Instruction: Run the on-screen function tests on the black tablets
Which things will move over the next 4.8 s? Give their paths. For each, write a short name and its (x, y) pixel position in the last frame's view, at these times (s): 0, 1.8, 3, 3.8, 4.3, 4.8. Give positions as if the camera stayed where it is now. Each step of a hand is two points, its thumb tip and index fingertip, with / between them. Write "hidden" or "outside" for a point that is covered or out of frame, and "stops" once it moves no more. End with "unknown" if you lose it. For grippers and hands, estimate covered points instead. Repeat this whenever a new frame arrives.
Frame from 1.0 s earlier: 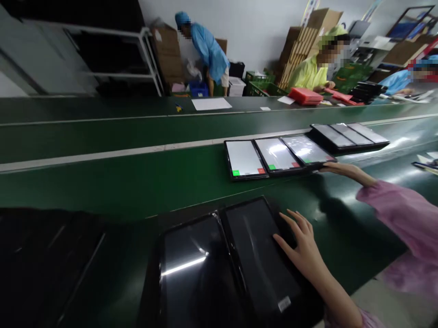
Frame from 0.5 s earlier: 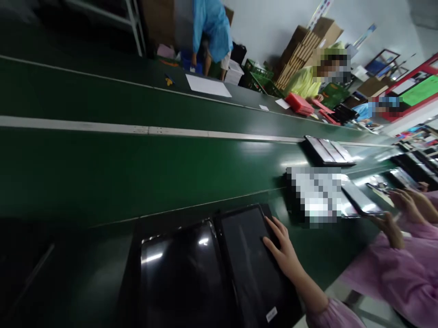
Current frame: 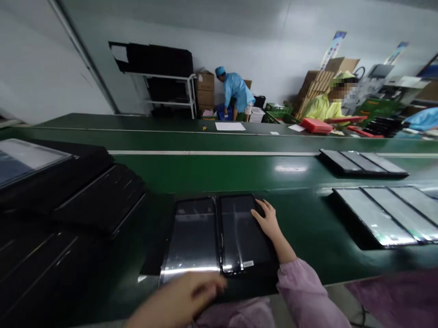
right hand: (250, 209)/(252, 202) (260, 226)/(254, 227) (262, 247)/(266, 223) (259, 233)/(267, 217) (240, 247)/(232, 246) (270, 220)/(267, 217)

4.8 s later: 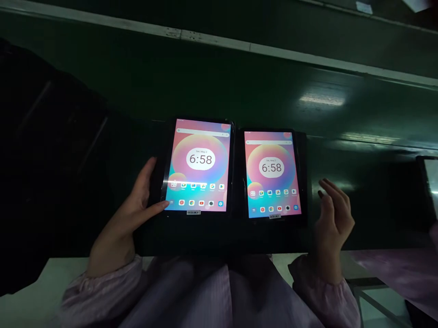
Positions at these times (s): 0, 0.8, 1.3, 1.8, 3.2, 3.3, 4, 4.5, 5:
right hand: (321, 194)/(312, 184) (322, 182)/(308, 179) (306, 169)/(291, 169) (307, 174)/(291, 172) (303, 172)/(288, 168) (298, 173)/(283, 169) (233, 165)/(224, 158) (243, 164)/(232, 158) (231, 172)/(220, 165)

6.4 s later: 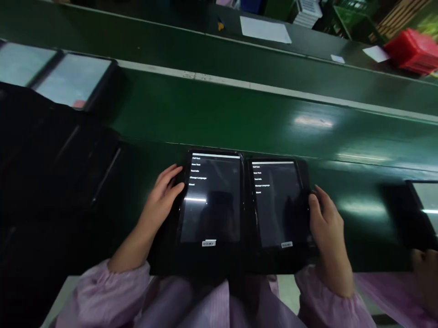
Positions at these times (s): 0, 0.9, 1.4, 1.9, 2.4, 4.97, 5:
left hand: (183, 179)/(182, 167) (176, 169)/(173, 153) (175, 172)/(173, 155) (185, 180)/(171, 155) (175, 167)/(172, 152) unknown
right hand: (309, 193)/(306, 186) (295, 216)/(284, 207) (253, 224)/(243, 220) (283, 205)/(273, 200) (271, 187)/(266, 178) unknown

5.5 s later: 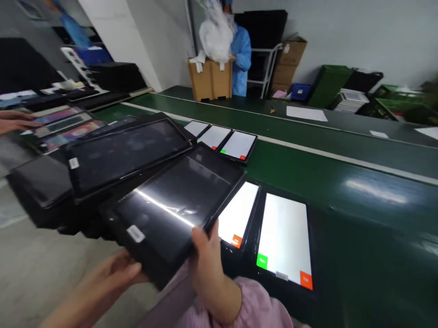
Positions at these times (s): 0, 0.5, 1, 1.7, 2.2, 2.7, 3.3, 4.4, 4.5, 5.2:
black tablet with road lock screen: (174, 202) (288, 237) (291, 235) (290, 229) stops
black tablet with red canyon lock screen: (129, 153) (216, 202) (234, 214) (236, 211) (234, 203) stops
black foam tablet tray: (149, 178) (243, 227) (258, 227) (260, 218) stops
right hand: (190, 221)/(197, 195) (312, 254)/(306, 240) (307, 237)/(318, 225) (308, 219)/(313, 211) (319, 220)/(319, 214) (320, 256)/(317, 247) (317, 245)/(317, 237) (313, 265)/(298, 244) (313, 266)/(298, 245) (309, 269)/(295, 246)

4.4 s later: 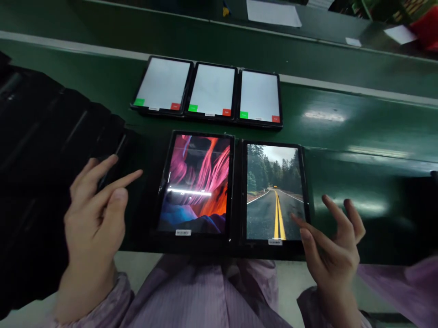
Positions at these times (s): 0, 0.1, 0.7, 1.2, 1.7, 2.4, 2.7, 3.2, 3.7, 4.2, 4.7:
right hand: (303, 226)/(288, 213) (304, 227)/(289, 215) (299, 230)/(287, 219) (303, 230)/(288, 226) (303, 227)/(290, 223) (300, 221)/(288, 218) (309, 228)/(290, 222) (314, 235)/(296, 232) (300, 239)/(284, 238) (291, 238)/(278, 231) (310, 219)/(297, 206)

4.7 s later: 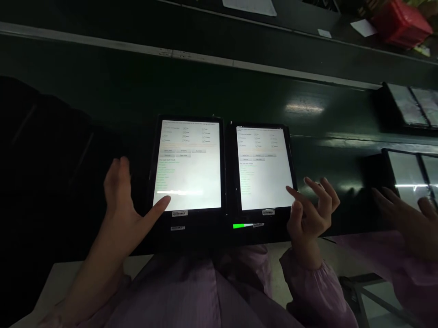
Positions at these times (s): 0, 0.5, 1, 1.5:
left hand: (168, 196)/(115, 154) (157, 207)/(120, 164) (179, 202)/(133, 160) (162, 206)/(119, 157)
right hand: (295, 201)/(283, 190) (281, 212)/(269, 214) (280, 205)/(270, 206) (285, 213)/(274, 210)

